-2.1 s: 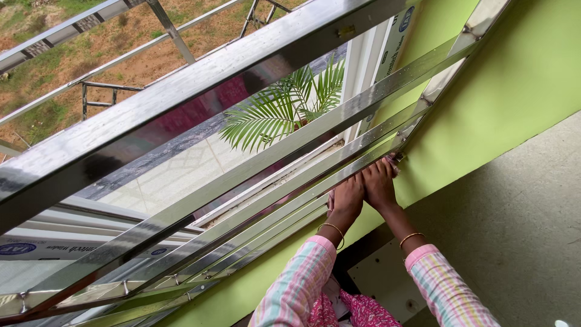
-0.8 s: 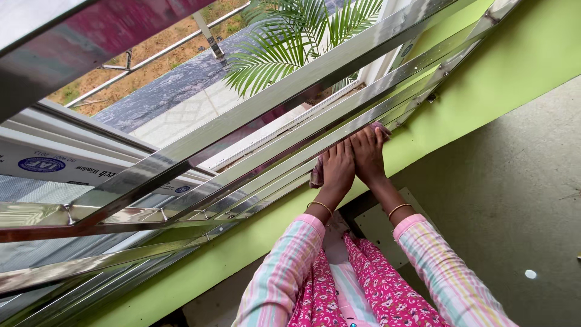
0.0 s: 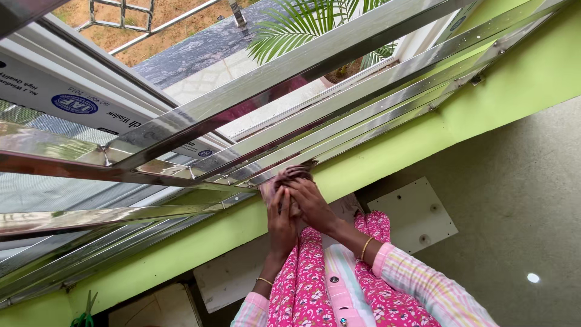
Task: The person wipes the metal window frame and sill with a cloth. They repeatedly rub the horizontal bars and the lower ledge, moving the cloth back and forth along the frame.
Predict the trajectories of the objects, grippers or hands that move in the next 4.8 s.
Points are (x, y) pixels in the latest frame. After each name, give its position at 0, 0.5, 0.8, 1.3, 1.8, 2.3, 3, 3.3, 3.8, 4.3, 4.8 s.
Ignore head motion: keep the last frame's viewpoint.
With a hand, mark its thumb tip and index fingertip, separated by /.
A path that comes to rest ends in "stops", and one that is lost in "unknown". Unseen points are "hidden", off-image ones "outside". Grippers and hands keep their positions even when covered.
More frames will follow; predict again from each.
mauve patterned cloth: (286, 184) (340, 164) (313, 187) (347, 209) (344, 191) (339, 199) (334, 194) (326, 205) (316, 172) (293, 177) (360, 145)
left hand: (294, 208)/(287, 188) (335, 178)/(341, 159) (314, 208)/(296, 177) (297, 204)/(308, 200) (312, 204)/(301, 198) (308, 203)/(300, 196) (290, 203)/(290, 191) (292, 215)/(289, 204) (281, 171)/(276, 174) (294, 199)/(278, 176) (349, 165)/(349, 145)
right hand: (294, 204)/(286, 186) (340, 167)/(340, 152) (319, 184)/(319, 165) (385, 163)/(352, 176) (367, 214)/(360, 197) (354, 209)/(350, 202) (362, 196)/(378, 162) (365, 201)/(364, 187) (336, 145)/(341, 144) (290, 184)/(294, 170) (366, 143)/(366, 133)

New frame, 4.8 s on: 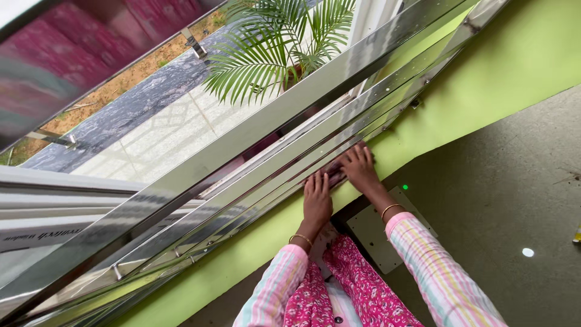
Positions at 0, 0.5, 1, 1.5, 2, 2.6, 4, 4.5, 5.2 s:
mauve patterned cloth: (336, 171) (291, 201) (359, 152) (274, 215) (344, 166) (278, 212) (279, 221) (298, 249) hidden
left hand: (327, 194)/(324, 173) (288, 224)/(276, 202) (352, 165)/(349, 147) (270, 222)/(255, 215) (332, 179)/(334, 162) (285, 223)/(269, 207) (267, 233)/(268, 219) (295, 262)/(294, 248) unknown
right hand: (342, 168)/(340, 157) (295, 198)/(290, 188) (363, 146)/(365, 136) (281, 212)/(276, 202) (349, 162)/(353, 149) (283, 209)/(279, 198) (287, 212)/(280, 205) (312, 252)/(303, 247) unknown

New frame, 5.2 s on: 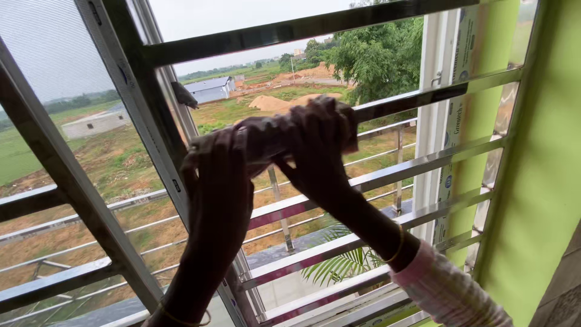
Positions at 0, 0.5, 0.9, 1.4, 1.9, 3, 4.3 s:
mauve patterned cloth: (271, 139) (378, 108) (452, 83) (261, 117) (478, 103) (434, 150) (450, 140)
left hand: (245, 168)/(238, 129) (353, 122)/(360, 84) (419, 102)/(431, 64) (248, 145)/(225, 114) (473, 114)/(484, 82) (416, 191)/(429, 161) (456, 165)/(447, 132)
right hand: (268, 154)/(280, 115) (370, 125)/(386, 96) (435, 97)/(468, 66) (269, 125)/(272, 96) (481, 130)/(497, 101) (432, 164)/(447, 139) (450, 145)/(458, 128)

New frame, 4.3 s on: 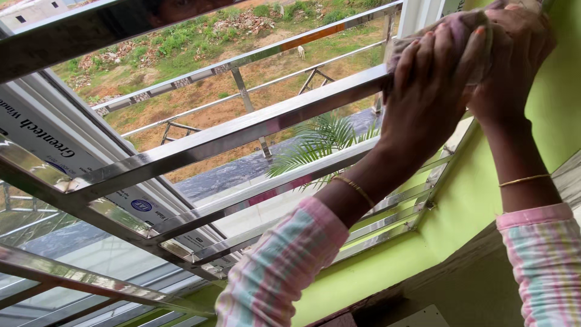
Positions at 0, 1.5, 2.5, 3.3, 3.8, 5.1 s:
mauve patterned cloth: (466, 45) (369, 117) (334, 156) (203, 208) (413, 126) (404, 125)
left hand: (466, 84)/(468, 31) (367, 164)/(387, 133) (328, 191)/(341, 163) (217, 242)/(195, 207) (408, 163)/(431, 128) (400, 159)/(422, 125)
right hand: (463, 54)/(481, 25) (372, 144)/(385, 114) (345, 167)/(352, 148) (223, 218)/(212, 199) (417, 135)/(432, 121) (413, 131)/(421, 120)

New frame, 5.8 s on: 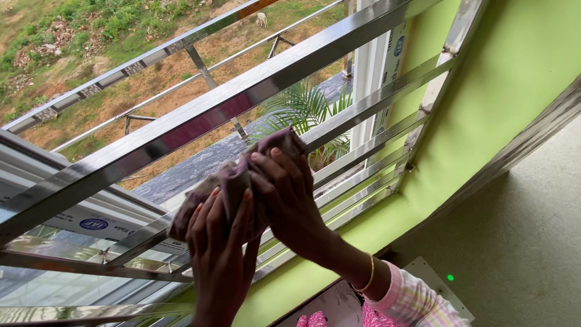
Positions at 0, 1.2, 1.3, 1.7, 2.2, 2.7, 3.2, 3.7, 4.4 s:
mauve patterned cloth: (238, 186) (227, 231) (206, 244) (339, 163) (277, 194) (346, 162) (371, 168) (242, 254) (351, 180)
left hand: (257, 230)/(245, 196) (238, 245)/(215, 216) (220, 267)/(195, 241) (339, 199)/(349, 176) (286, 220)/(271, 192) (347, 197)/(358, 174) (361, 196)/(372, 173) (257, 266)/(246, 254) (355, 190)/(344, 179)
right hand: (260, 194)/(253, 170) (234, 231)/(231, 211) (213, 254)/(205, 233) (341, 168)/(346, 156) (283, 196)/(286, 179) (351, 165)/(351, 153) (367, 177)/(382, 160) (257, 266)/(249, 255) (364, 189)/(363, 178)

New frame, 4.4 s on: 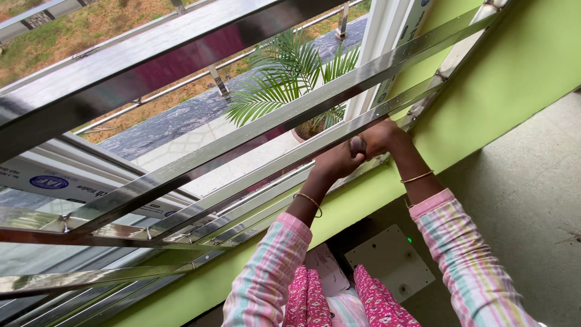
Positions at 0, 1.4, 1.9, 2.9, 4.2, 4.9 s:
mauve patterned cloth: (358, 145) (335, 153) (238, 206) (247, 222) (305, 185) (315, 173)
left hand: (363, 156)/(351, 143) (334, 170)/(328, 145) (254, 224)/(240, 208) (267, 239)/(249, 222) (308, 202)/(311, 180) (317, 180)/(307, 181)
right hand: (370, 156)/(370, 144) (343, 152)/(340, 140) (256, 214)/(242, 198) (260, 226)/(251, 211) (314, 190)/(311, 180) (321, 169)/(324, 164)

